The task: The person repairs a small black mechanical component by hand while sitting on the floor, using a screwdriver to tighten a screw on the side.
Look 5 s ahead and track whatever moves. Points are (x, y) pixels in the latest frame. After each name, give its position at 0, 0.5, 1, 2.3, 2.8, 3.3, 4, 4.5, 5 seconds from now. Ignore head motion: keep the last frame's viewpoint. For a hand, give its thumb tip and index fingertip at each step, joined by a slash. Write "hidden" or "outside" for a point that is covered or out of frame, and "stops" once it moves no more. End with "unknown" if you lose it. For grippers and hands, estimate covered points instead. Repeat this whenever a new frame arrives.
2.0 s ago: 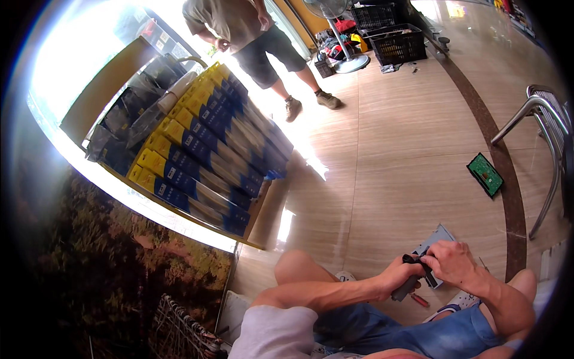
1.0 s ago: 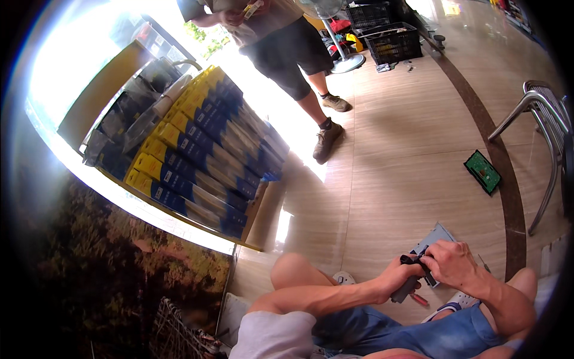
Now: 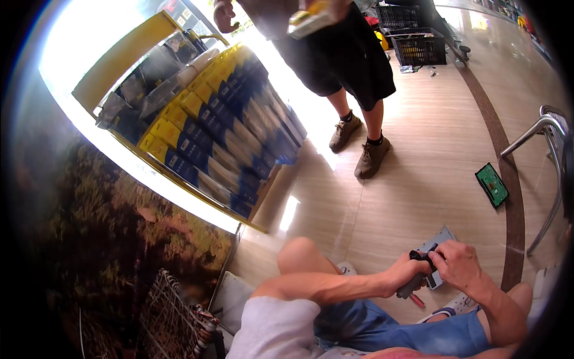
black and gray gear motor: (419, 268) (431, 249) (461, 225) hidden hidden hidden (433, 248) (424, 257) (422, 257)
cigarette pack with yellow lighter: (310, 20) (310, 20) (310, 20) (304, 340) outside hidden hidden hidden hidden
left hand: (429, 267)/(431, 267) (438, 250)/(442, 246) (406, 189)/(410, 159) (300, 339)/(299, 339) outside (378, 274)/(368, 240) (420, 222)/(446, 236) (418, 227)/(433, 249) (419, 226)/(435, 247)
right hand: (431, 256)/(438, 255) (439, 230)/(447, 213) (471, 202)/(471, 189) unknown

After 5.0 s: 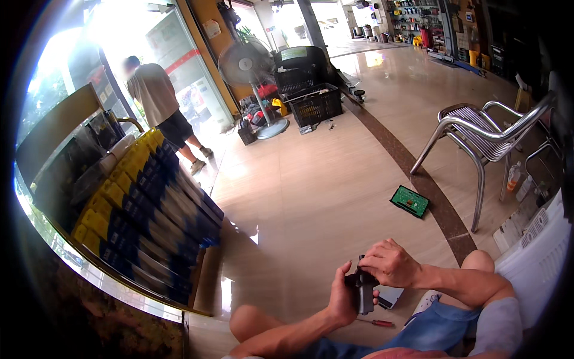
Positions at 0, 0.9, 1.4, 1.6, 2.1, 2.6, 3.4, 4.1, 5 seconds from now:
right hand: (366, 269)/(364, 264) (372, 274)/(369, 269) (370, 275)/(371, 267) (373, 275)/(371, 268) (374, 274)/(370, 269) (371, 274)/(371, 268) (380, 260)/(382, 254) stops

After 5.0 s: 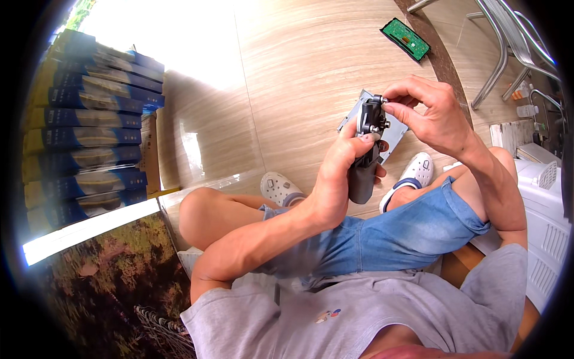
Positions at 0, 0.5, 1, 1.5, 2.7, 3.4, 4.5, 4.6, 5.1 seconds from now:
left hand: (364, 132)/(381, 125) (368, 147)/(374, 120) (376, 158)/(369, 109) (389, 164)/(357, 106) (373, 155)/(375, 114) (371, 155)/(375, 117) (371, 159)/(375, 122) (371, 160)/(375, 122) (371, 166)/(375, 126)

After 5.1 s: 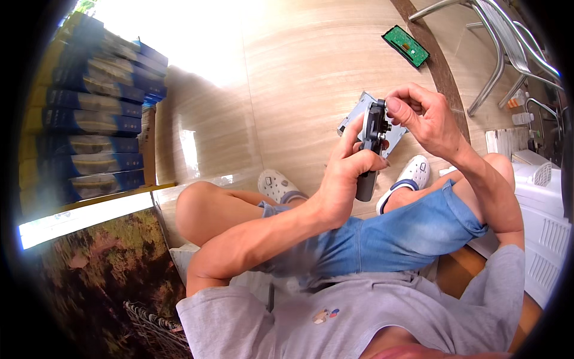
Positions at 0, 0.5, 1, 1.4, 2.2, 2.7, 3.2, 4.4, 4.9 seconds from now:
black and gray gear motor: (371, 145) (365, 136) (308, 95) (283, 97) (310, 116) (328, 99) (348, 119) hidden (357, 116)
green-handled screwdriver: hidden hidden (396, 153) (396, 153) (423, 133) (487, 15) (411, 70) (400, 86) (406, 91)
left hand: (376, 158)/(379, 122) (371, 145)/(375, 117) (284, 60)/(317, 68) (237, 54)/(303, 53) (270, 89)/(325, 88) (291, 70)/(342, 74) (316, 92)/(364, 96) unknown
right hand: (388, 105)/(389, 103) (390, 103)/(391, 102) (366, 180)/(364, 177) (398, 180)/(398, 183) (428, 142)/(434, 138) (489, 23)/(488, 21) (444, 64)/(436, 44) (417, 83)/(420, 69) (420, 90)/(425, 66)

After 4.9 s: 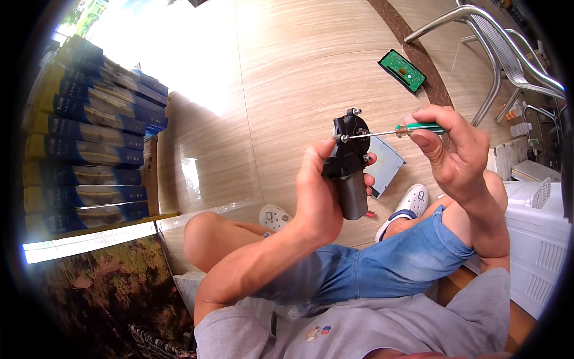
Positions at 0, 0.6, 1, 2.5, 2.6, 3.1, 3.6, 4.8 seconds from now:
black and gray gear motor: (349, 163) (353, 167) (356, 173) (355, 175) (354, 175) (354, 175) (353, 174) (336, 166)
green-handled screwdriver: (399, 131) (401, 136) (403, 138) (403, 140) (402, 142) (400, 141) (400, 142) (372, 149)
left hand: (324, 139)/(365, 140) (329, 137)/(370, 145) (334, 141)/(375, 150) (335, 145)/(370, 155) (334, 144)/(369, 156) (335, 142)/(368, 156) (335, 145)/(371, 153) (318, 148)/(352, 152)
right hand: (411, 140)/(417, 113) (409, 140)/(409, 114) (414, 141)/(414, 115) (405, 151)/(405, 119) (404, 155)/(405, 116) (402, 153)/(401, 119) (401, 152)/(402, 126) (379, 155)/(383, 143)

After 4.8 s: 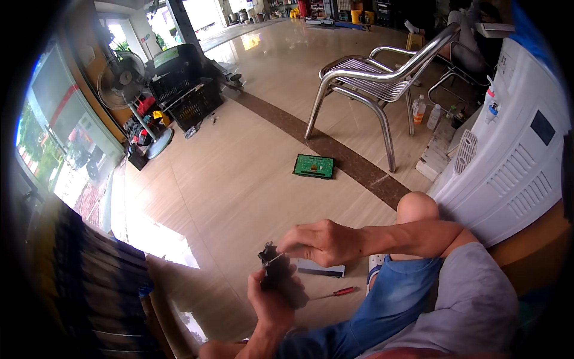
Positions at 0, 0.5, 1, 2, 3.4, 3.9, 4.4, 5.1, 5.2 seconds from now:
green-handled screwdriver: (279, 256) (281, 257) (277, 255) (298, 244) stops
left hand: (259, 269)/(285, 260) (260, 269)/(285, 259) (256, 266)/(282, 256) (239, 265)/(271, 249) (241, 267)/(270, 250) stops
right hand: (293, 255)/(286, 248) (295, 256)/(290, 249) (295, 257)/(286, 248) (302, 246)/(295, 236) (301, 245)/(291, 227) (300, 242)/(292, 228) (302, 240)/(291, 225) (299, 244)/(288, 232) (300, 245)/(289, 235)

